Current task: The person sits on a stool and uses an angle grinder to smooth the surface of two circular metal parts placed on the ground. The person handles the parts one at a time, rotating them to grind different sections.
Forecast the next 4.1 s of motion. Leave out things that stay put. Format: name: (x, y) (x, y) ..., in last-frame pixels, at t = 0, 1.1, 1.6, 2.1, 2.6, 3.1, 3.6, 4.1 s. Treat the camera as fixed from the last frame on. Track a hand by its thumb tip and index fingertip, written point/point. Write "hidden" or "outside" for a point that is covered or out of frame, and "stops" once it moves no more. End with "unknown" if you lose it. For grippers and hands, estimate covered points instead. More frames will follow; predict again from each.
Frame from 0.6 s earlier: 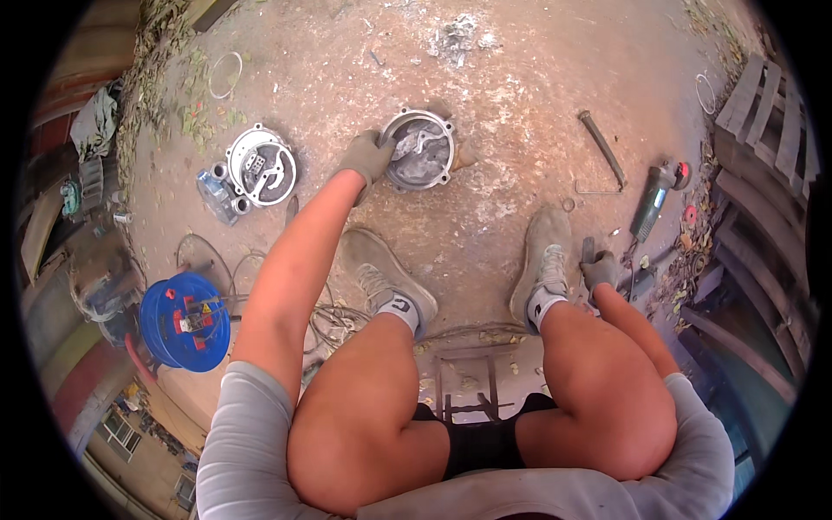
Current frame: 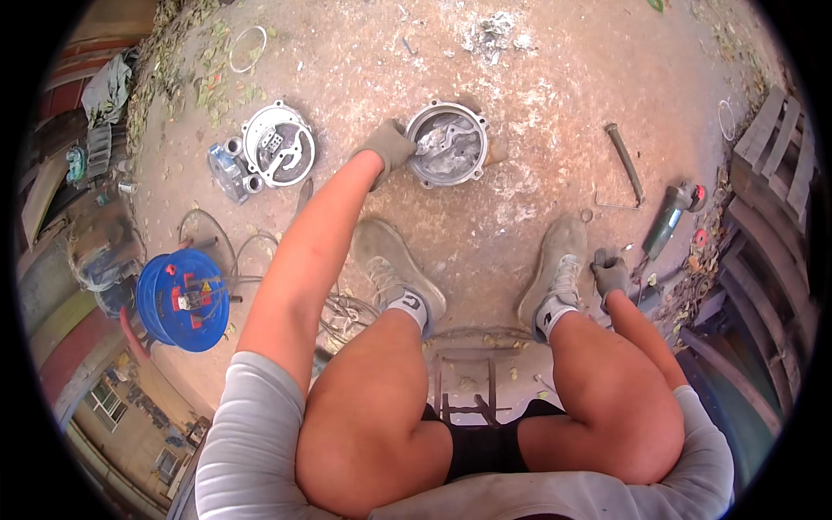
round metal pump housing: (447, 143) (443, 209) (445, 216) (446, 213) (461, 203) (463, 203) (465, 198) (464, 187)
flat metal scraper: (601, 260) (490, 178) (506, 220) (511, 214) (488, 207) (486, 238) (484, 206) (485, 212)
left hand: (412, 146)/(404, 139) (425, 233)/(440, 241) (431, 248)/(438, 248) (428, 242)/(419, 243) (462, 215)/(432, 229) (462, 212)/(425, 222) (459, 200)/(426, 206) (465, 181)/(424, 188)
right hand: (595, 266)/(609, 263) (523, 194)/(508, 185) (523, 246)/(513, 213) (528, 234)/(507, 193) (518, 229)/(487, 206) (497, 249)/(486, 223) (509, 229)/(483, 197) (504, 247)/(490, 214)

